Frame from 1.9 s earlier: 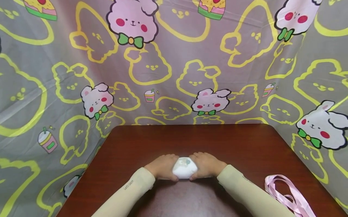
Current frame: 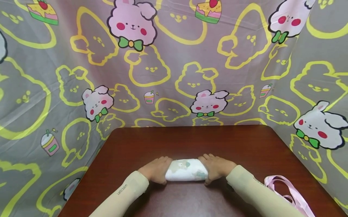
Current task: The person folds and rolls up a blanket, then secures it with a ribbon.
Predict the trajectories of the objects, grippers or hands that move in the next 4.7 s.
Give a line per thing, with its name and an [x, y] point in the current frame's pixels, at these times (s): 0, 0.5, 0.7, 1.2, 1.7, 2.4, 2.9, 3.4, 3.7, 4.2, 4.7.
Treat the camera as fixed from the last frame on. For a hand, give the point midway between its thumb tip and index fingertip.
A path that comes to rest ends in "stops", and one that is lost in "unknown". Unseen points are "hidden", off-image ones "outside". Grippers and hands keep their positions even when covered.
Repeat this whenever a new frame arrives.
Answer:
left hand: [168, 173] [182, 165] [185, 164] [184, 165] [185, 162] [176, 166] [170, 168] [163, 160] stops
right hand: [201, 173] [190, 160] [187, 161] [188, 165] [180, 162] [188, 161] [200, 159] [207, 157] [214, 159] [202, 169] [192, 171]

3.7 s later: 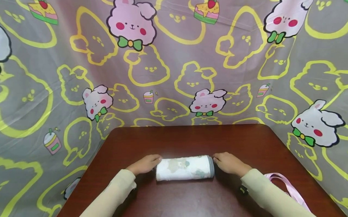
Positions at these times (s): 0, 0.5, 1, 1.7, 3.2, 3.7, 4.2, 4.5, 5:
left hand: [162, 160] [163, 161] [163, 161] [163, 161] [197, 170] [188, 171] [180, 172] [176, 172] [164, 160]
right hand: [213, 158] [201, 167] [190, 169] [174, 171] [199, 169] [199, 170] [199, 170] [199, 170] [203, 161]

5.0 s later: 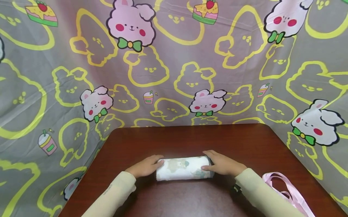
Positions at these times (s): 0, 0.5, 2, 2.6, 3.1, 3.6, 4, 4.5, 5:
left hand: [164, 160] [161, 162] [165, 183] [168, 188] [171, 194] [175, 196] stops
right hand: [203, 161] [209, 172] [199, 150] [196, 149] [194, 148] stops

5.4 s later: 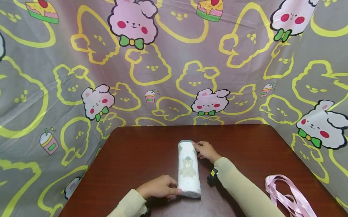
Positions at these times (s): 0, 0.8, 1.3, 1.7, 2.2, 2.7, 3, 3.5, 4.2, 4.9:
pink satin ribbon: [288, 196] [288, 196] [288, 196] [288, 196] [288, 196] [284, 201] [280, 199] [254, 165] [206, 132] [184, 143]
left hand: [177, 195] [186, 179] [213, 183] [231, 194] [264, 207] [273, 212] [262, 211] [228, 171] [163, 131] [108, 132]
right hand: [194, 145] [210, 149] [233, 153] [250, 158] [271, 165] [280, 177] [282, 179] [267, 157] [239, 135] [257, 126]

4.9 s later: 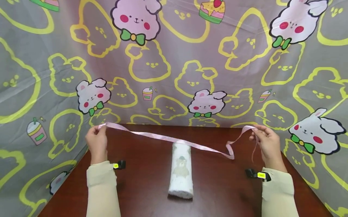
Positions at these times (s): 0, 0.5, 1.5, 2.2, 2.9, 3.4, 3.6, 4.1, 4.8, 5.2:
pink satin ribbon: [181, 142] [183, 142] [190, 147] [188, 140] [187, 139] [185, 141] [185, 142] [183, 139] [185, 134] [185, 140]
left hand: [103, 127] [103, 124] [164, 143] [143, 131] [132, 128] [125, 133] [120, 135] [108, 135] [120, 132] [124, 135]
right hand: [254, 128] [266, 131] [223, 148] [229, 139] [233, 143] [240, 145] [245, 142] [250, 139] [250, 135] [247, 142]

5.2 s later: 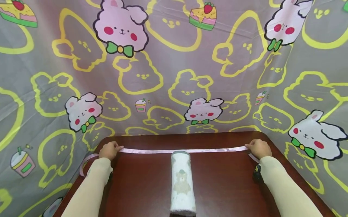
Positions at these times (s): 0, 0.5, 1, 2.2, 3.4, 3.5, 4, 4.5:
pink satin ribbon: [184, 151] [188, 151] [188, 151] [189, 150] [192, 158] [192, 159] [193, 164] [193, 169]
left hand: [119, 149] [146, 151] [163, 155] [162, 156] [160, 167] [160, 168] [160, 173] [160, 180]
right hand: [248, 148] [221, 147] [201, 155] [201, 153] unknown

